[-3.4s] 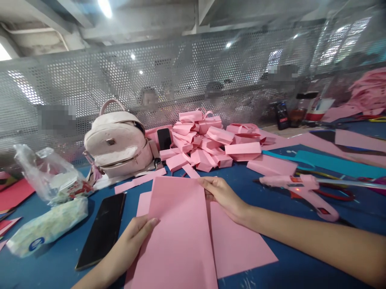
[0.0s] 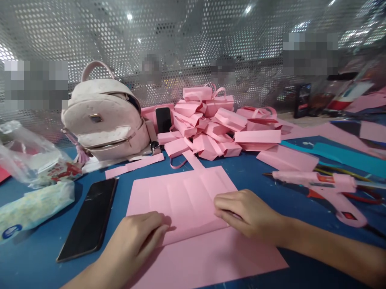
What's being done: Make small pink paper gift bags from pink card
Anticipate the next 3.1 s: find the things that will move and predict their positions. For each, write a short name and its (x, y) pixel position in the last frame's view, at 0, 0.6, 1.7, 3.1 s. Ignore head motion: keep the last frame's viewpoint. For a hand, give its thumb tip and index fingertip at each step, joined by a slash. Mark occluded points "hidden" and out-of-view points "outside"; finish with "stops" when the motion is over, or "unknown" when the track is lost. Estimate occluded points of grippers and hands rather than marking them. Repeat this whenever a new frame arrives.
left hand: (166, 224)/(171, 234) (164, 225)/(158, 242) (185, 244)/(203, 231) (169, 230)/(169, 244)
right hand: (215, 209)/(231, 221) (213, 210)/(228, 219) (215, 208)/(220, 220) (193, 227)/(201, 230)

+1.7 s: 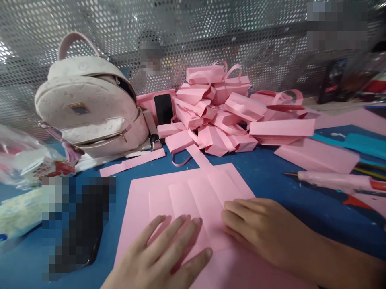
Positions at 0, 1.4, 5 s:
creased pink card piece: (187, 215) (184, 225) (185, 220)
left hand: (192, 265)/(214, 250) (171, 250)/(171, 263) unknown
right hand: (227, 218)/(233, 232) (200, 242)/(210, 245) (210, 225)/(222, 235)

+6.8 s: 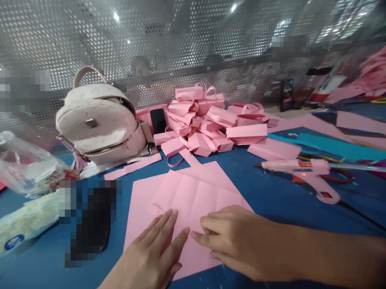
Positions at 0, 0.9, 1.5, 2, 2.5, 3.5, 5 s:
creased pink card piece: (194, 204) (195, 207) (180, 217) (177, 220) (175, 219) (179, 213) (182, 218)
left hand: (175, 251)/(188, 229) (184, 269)/(195, 236) (175, 248)/(167, 257) (166, 242)/(165, 257) (161, 262)/(196, 241) (159, 253)/(193, 237) outside/(176, 259)
right hand: (214, 255)/(196, 240) (219, 247)/(232, 252) (212, 216)/(223, 225) (206, 221)/(215, 226) (212, 206)/(215, 213) (255, 220)/(228, 211) (248, 212)/(227, 214)

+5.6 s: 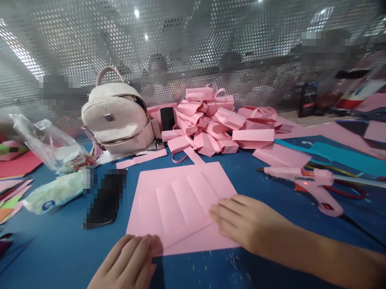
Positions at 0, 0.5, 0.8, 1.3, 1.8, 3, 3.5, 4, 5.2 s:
creased pink card piece: (177, 208) (179, 208) (179, 207) (175, 209) (181, 200) (190, 208) (187, 207) (185, 209) (183, 204)
right hand: (220, 221)/(214, 218) (198, 225)/(197, 228) (190, 217)/(194, 224) (250, 204)/(237, 208) (213, 209)/(207, 211) (258, 204)/(245, 209) (232, 284)/(200, 226) (242, 241)/(223, 211) (208, 224)/(202, 224)

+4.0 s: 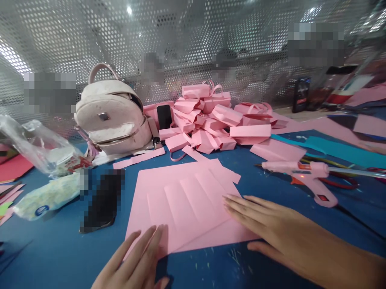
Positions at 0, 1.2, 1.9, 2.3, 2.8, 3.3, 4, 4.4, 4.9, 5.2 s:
creased pink card piece: (186, 207) (183, 202) (181, 204) (178, 207) (179, 209) (179, 203) (181, 201) (179, 200) (176, 198) (176, 198)
left hand: (165, 268)/(164, 240) (184, 232)/(193, 218) (122, 261)/(149, 238) unknown
right hand: (243, 235)/(223, 207) (209, 220)/(203, 221) (241, 216)/(217, 216) (241, 221)/(220, 220) (227, 235)/(214, 232) (209, 228)/(210, 227) (210, 225)/(209, 220) (207, 218)/(217, 221) (207, 203)/(210, 210) (208, 201)/(207, 206)

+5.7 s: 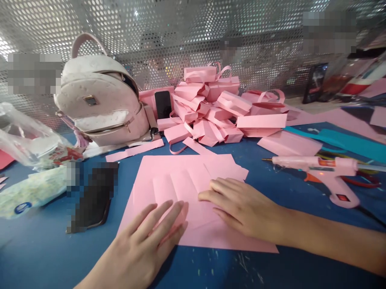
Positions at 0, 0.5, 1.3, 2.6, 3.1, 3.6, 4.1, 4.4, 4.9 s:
creased pink card piece: (175, 199) (173, 204) (179, 208) (175, 198) stops
left hand: (171, 245)/(189, 222) (108, 272)/(138, 242) (200, 242)/(202, 236) (190, 223)/(205, 225) (191, 223)/(206, 222) (192, 229)/(206, 226) (192, 239)/(208, 227) (194, 236)/(209, 226) (195, 233)/(208, 226)
right hand: (214, 206)/(200, 201) (214, 220)/(193, 219) unknown

